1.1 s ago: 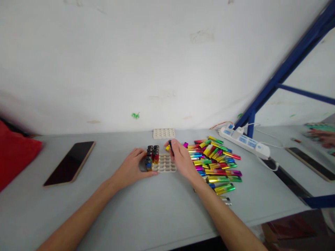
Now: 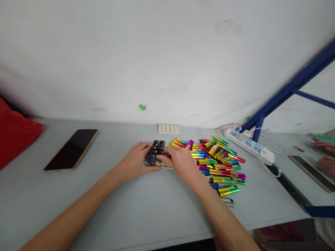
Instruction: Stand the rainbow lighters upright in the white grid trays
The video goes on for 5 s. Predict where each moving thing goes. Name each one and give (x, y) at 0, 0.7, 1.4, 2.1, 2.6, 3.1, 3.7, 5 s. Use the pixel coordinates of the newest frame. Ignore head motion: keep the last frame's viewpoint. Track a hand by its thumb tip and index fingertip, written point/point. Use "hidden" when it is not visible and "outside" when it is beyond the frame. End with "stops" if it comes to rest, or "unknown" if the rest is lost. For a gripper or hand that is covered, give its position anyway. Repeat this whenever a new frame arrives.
silver and gold lighter: hidden hidden hidden (179, 144) (177, 145) (179, 145) (169, 156) (161, 160)
right hand: (155, 158)/(164, 159) (234, 150)/(230, 146) (214, 143)/(210, 143) (174, 134)/(171, 144) (176, 135)/(178, 152) (178, 136)/(168, 148) (162, 160)/(162, 157) (158, 162)/(167, 163)

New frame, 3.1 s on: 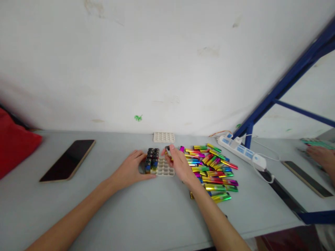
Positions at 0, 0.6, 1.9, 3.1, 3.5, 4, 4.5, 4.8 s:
silver and gold lighter: (169, 153) (160, 165) (152, 169) stops
gold lighter: hidden hidden hidden (204, 167) (172, 152) (174, 151) (174, 154) (164, 160)
right hand: (169, 145)/(161, 157) (154, 169)/(155, 166) (151, 171)/(161, 172) (209, 158)/(202, 158) (163, 147)/(171, 158) (167, 148)/(171, 158) (167, 150)/(170, 159) (161, 154)/(164, 162)

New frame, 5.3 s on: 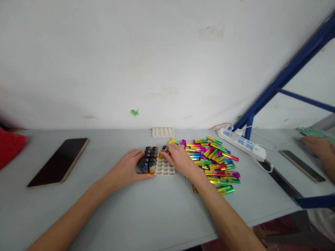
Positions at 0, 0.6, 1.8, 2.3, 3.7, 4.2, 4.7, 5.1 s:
magenta and gold lighter: (183, 143) (183, 145) hidden (178, 150) (165, 153) (163, 155) stops
right hand: (160, 153)/(164, 155) (176, 146)/(178, 139) unknown

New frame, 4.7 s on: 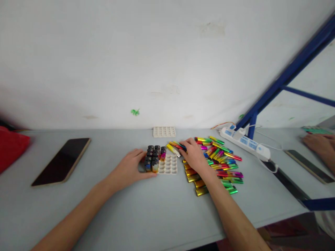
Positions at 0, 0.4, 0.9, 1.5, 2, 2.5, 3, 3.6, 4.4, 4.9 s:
blue and gold lighter: (181, 146) (185, 144) (185, 144) (183, 148) (175, 147) (164, 159) stops
red and gold lighter: (175, 147) (175, 147) (175, 147) (175, 147) (175, 147) (175, 147) (175, 145) (184, 142) (182, 147) (175, 149)
right hand: (180, 149)/(179, 143) (180, 146)/(180, 144) (179, 138)/(180, 147) (175, 144)/(180, 155) (170, 147)/(173, 154) (160, 160)/(164, 162) (178, 148)/(178, 146) (184, 135)/(182, 138) (175, 143)/(180, 155) (172, 145)/(174, 154)

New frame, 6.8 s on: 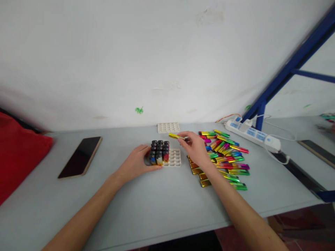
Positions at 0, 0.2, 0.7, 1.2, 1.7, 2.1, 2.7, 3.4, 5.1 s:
yellow-gold and silver lighter: (177, 137) (179, 138) (186, 137) (181, 142) (180, 143) (172, 154) (164, 158) stops
magenta and gold lighter: hidden hidden hidden hidden hidden hidden hidden (202, 140) (183, 145)
right hand: (178, 139)/(177, 136) (179, 134)/(179, 134) (179, 133)/(184, 146) (173, 141)/(181, 151) (173, 141)/(178, 149) (166, 153)/(174, 158) (167, 149)/(174, 157) (202, 141)/(198, 141) (180, 134)/(179, 150)

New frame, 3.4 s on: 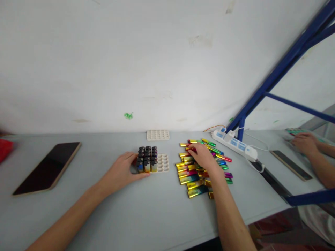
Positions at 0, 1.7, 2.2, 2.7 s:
magenta and gold lighter: (191, 149) (172, 154) hidden hidden
right hand: (191, 150)/(187, 150) (169, 143)/(168, 159) unknown

